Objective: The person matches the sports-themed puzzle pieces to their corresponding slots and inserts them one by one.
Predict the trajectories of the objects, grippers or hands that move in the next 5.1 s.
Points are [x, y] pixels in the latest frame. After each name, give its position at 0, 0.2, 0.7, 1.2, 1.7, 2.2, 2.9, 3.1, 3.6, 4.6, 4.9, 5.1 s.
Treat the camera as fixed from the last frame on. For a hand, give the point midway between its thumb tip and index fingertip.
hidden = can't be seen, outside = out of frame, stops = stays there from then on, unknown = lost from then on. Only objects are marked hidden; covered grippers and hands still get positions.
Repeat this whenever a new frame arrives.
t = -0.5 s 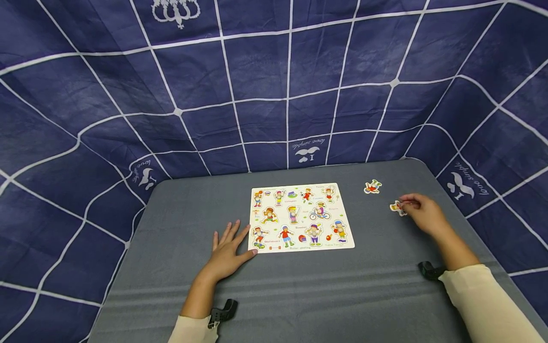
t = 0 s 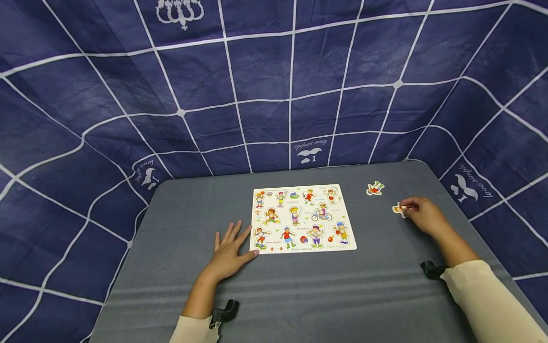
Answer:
soccer player puzzle piece: [402, 209] [401, 208] [401, 209] [399, 208] [390, 206] [379, 203] [362, 201] [357, 201] [343, 200] [318, 199] [313, 199] [310, 199]
right hand: [403, 210] [403, 211] [403, 210] [401, 208] [393, 206] [382, 202] [365, 200] [359, 200] [345, 199] [319, 195] [314, 195] [311, 196]

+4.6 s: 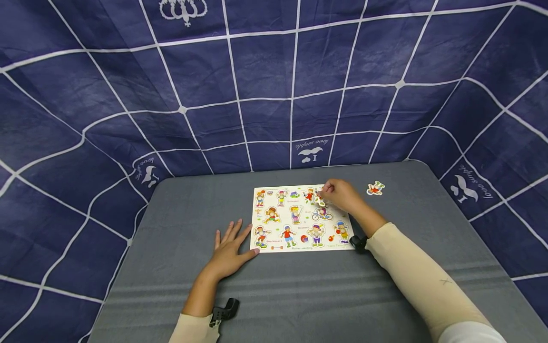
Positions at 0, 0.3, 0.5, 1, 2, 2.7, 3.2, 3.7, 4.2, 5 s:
right hand: [320, 194] [315, 194] [312, 195] [309, 196] [307, 197] [309, 197] [317, 194] [327, 189] [341, 185] [366, 185]

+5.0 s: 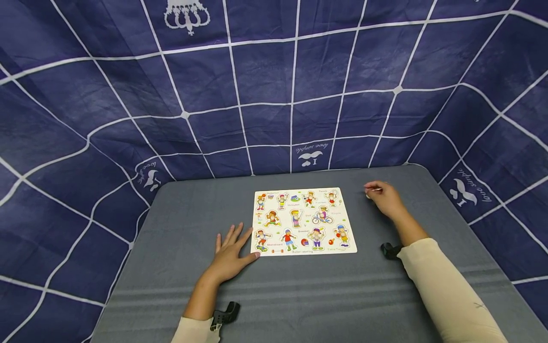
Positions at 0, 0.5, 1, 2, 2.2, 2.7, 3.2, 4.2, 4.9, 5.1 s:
red-shirted skater puzzle piece: [372, 193] [373, 193] [374, 193] [373, 192] [373, 192] [374, 196] [367, 198] [343, 209] [315, 225] [307, 229]
right hand: [366, 189] [373, 192] [374, 193] [376, 194] [377, 194] [376, 197] [369, 199] [341, 212] [313, 226] [304, 230]

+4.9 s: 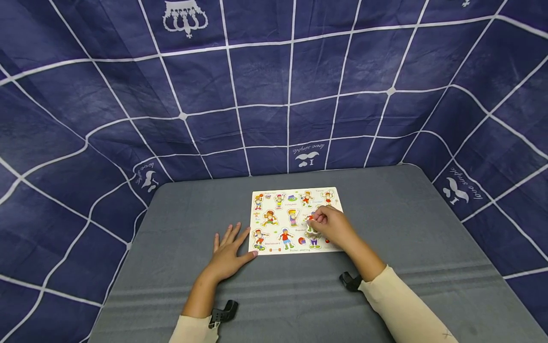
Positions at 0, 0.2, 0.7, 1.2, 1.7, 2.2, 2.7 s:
red-shirted skater puzzle piece: [312, 223] [304, 227] [292, 235] [287, 237] [286, 238] [286, 238] hidden
right hand: [310, 224] [301, 229] [288, 236] [283, 240] stops

